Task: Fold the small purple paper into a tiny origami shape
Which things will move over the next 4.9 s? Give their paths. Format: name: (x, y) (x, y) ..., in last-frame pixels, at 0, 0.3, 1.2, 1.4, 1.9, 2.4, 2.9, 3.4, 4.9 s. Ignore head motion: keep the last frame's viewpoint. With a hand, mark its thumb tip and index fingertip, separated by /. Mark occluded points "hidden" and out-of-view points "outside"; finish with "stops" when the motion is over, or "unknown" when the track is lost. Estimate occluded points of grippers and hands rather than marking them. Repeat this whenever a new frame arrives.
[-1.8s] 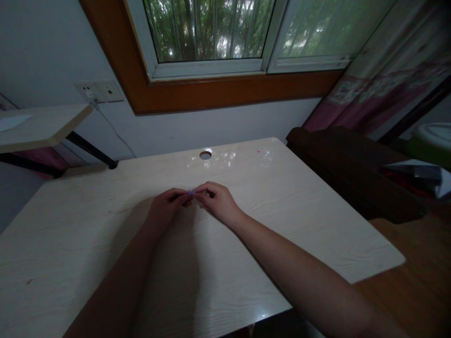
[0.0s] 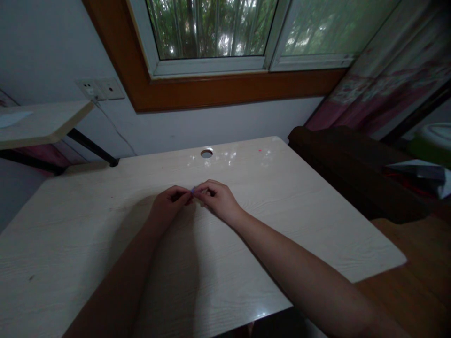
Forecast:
left hand: (191, 194)/(190, 196) (193, 195)/(191, 195) (192, 194)/(190, 194) (190, 193)/(190, 194) (193, 194)/(190, 194) (189, 193)/(188, 194) (191, 195)/(189, 194) (189, 196)/(187, 197) (187, 191)/(185, 185)

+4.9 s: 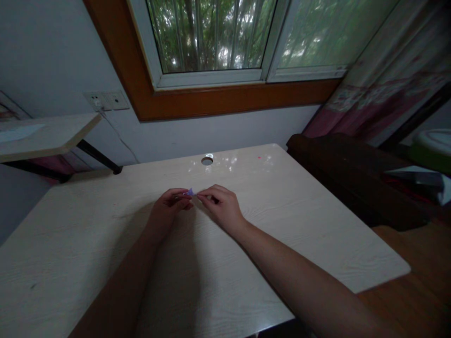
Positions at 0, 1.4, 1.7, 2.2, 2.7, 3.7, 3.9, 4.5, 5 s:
left hand: (188, 199)/(186, 193) (190, 200)/(191, 200) (191, 201)/(191, 200) (193, 203)/(192, 201) (191, 202)/(190, 200) (189, 200)/(189, 198) (189, 199)/(189, 198) (190, 199)/(189, 195) (192, 198)/(189, 194)

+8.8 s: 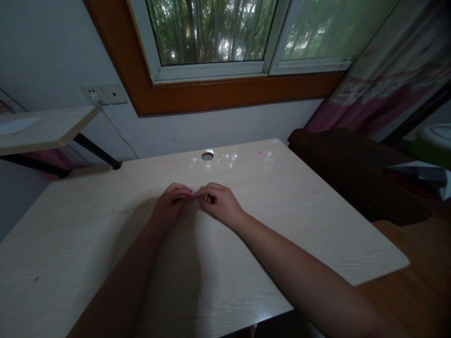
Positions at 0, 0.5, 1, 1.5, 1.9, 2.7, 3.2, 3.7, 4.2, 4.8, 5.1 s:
left hand: (191, 197)/(194, 196) (189, 196)/(193, 196) (187, 193)/(189, 194) (190, 195)/(191, 194) (191, 197)/(192, 192) (189, 194)/(191, 192) (191, 195)/(192, 194) (187, 192)/(189, 192) (186, 191)/(186, 188) (186, 191)/(187, 186) (188, 194)/(188, 190)
right hand: (200, 200)/(195, 198) (200, 200)/(194, 198) (204, 192)/(200, 192) (197, 200)/(194, 195) (198, 198)/(195, 197) (200, 194)/(198, 193) (198, 196)/(196, 196) (199, 195)/(197, 195) (201, 191)/(200, 191) stops

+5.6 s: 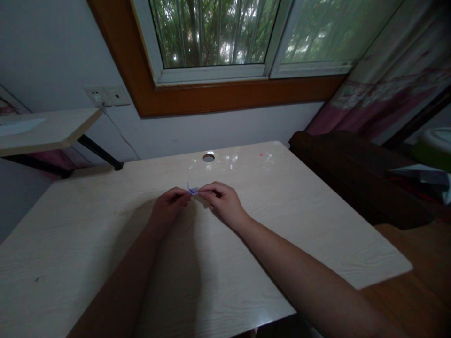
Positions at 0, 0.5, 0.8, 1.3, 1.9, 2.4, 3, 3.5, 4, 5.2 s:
right hand: (201, 194)/(199, 193) (199, 197)/(196, 196) (199, 197)/(196, 197) (202, 194)/(200, 195) (203, 197)/(202, 199) (201, 199)/(199, 203) (199, 199)/(197, 198) stops

